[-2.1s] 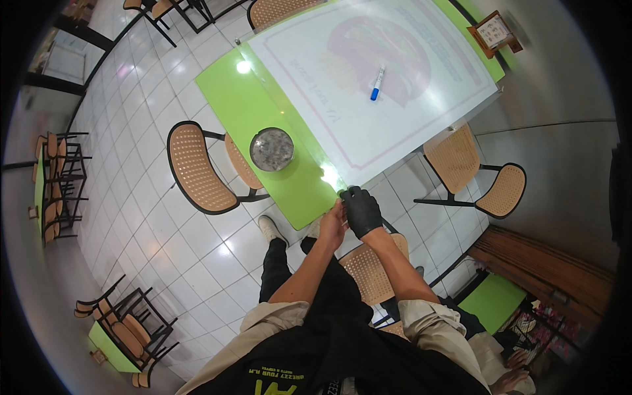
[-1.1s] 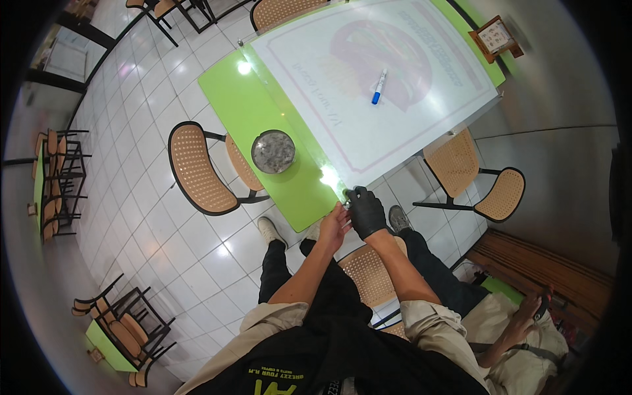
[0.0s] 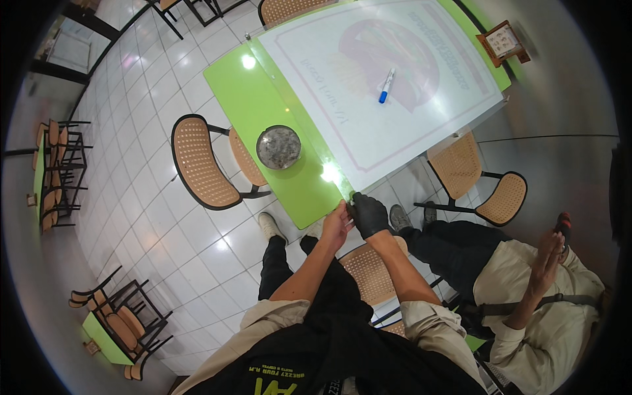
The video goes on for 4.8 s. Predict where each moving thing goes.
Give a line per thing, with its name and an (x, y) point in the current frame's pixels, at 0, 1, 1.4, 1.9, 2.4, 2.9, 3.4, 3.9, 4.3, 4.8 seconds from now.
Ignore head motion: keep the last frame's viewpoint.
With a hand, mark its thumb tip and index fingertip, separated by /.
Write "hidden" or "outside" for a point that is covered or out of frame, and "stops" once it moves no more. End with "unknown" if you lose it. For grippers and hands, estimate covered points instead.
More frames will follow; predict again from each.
small silver standoff cap: (351, 201) (343, 197) (347, 199) (352, 204) (352, 201) (339, 198) (326, 196) stops
small silver standoff barrel: hidden hidden hidden (363, 194) (359, 197) (355, 199) (350, 202) (353, 209) hidden hidden
left hand: (343, 201)/(350, 204) (339, 201)/(348, 201) (339, 202)/(348, 204) (345, 205)/(354, 202) (344, 206)/(352, 202) (342, 208)/(351, 205) (348, 210)/(357, 207) (347, 219)/(350, 214) (320, 241)/(326, 242) (225, 266)/(229, 264)
right hand: (353, 210)/(355, 201) (348, 205)/(347, 197) (348, 205)/(351, 195) (366, 201)/(365, 198) (353, 209)/(351, 198) (324, 208)/(330, 200) (349, 207)/(353, 196) (361, 208)/(354, 208) (360, 212)/(356, 211) (347, 243)/(345, 242)

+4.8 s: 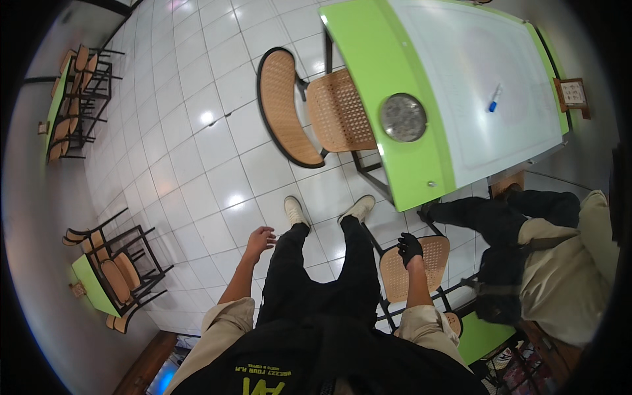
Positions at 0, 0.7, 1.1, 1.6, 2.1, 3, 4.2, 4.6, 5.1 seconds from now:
tan woven chair with black frame: (407, 277) (407, 277) (407, 277) (417, 282) (422, 276) (421, 248) (429, 243) stops
left hand: (269, 232)/(273, 231) (251, 222)/(255, 220) (275, 206)/(279, 204) (312, 238)/(314, 236) (253, 311)/(253, 308) (408, 318)/(406, 301) (543, 238)/(544, 230) unknown
right hand: (405, 234)/(402, 233) (367, 244)/(361, 243) (417, 306)/(418, 303) (412, 342)/(416, 344) (423, 327)/(427, 325) (420, 330)/(417, 326) (506, 256)/(504, 254) (497, 191)/(495, 188) (486, 165)/(485, 166)

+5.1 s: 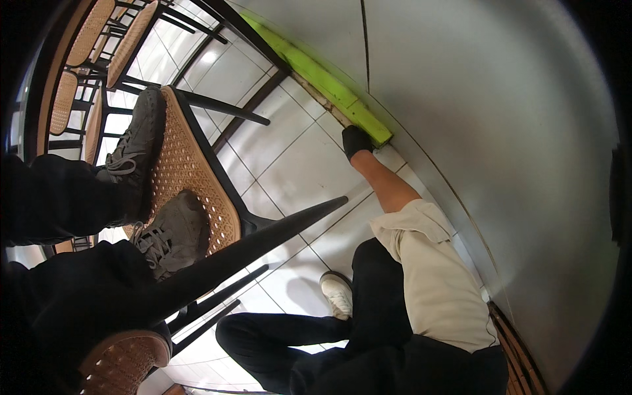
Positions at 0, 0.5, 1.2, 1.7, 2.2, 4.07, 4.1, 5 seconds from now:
small silver standoff barrel: hidden hidden (376, 181) (387, 339) hidden hidden hidden hidden
right hand: (349, 138)/(349, 139) (352, 142)/(353, 142) (378, 175)/(371, 177) (385, 317)/(384, 317) outside (114, 365)/(116, 363) (111, 361)/(113, 359) (72, 285)/(74, 284)

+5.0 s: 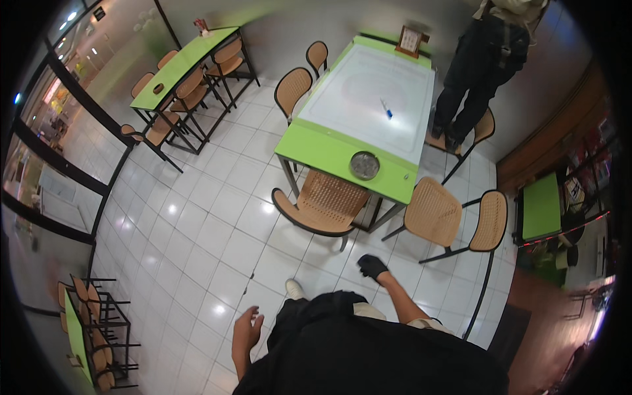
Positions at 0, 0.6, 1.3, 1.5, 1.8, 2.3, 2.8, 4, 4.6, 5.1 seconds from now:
left hand: (261, 317)/(256, 309) (256, 202)/(257, 195) (264, 146)/(269, 144) (274, 135)/(277, 136) (289, 129)/(293, 135) stops
right hand: (359, 263)/(356, 264) (333, 196)/(336, 197) (334, 167)/(339, 165) (325, 161)/(333, 158) (291, 128)/(296, 129) (291, 128)/(296, 128) (292, 129)/(299, 128) (290, 127)/(294, 123) stops

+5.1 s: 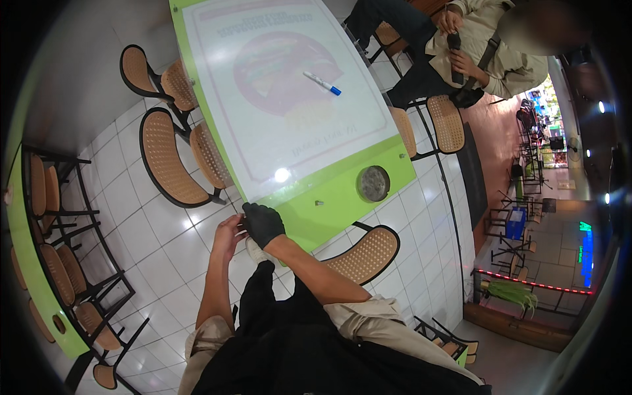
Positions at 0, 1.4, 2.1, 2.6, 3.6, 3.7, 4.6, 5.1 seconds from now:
right hand: (247, 221)/(246, 214) (250, 221)/(249, 213) (247, 220)/(247, 217) (251, 212)/(248, 207) (329, 179)/(325, 177) (330, 179)/(325, 177) (331, 179)/(326, 176) (339, 171)/(333, 169)

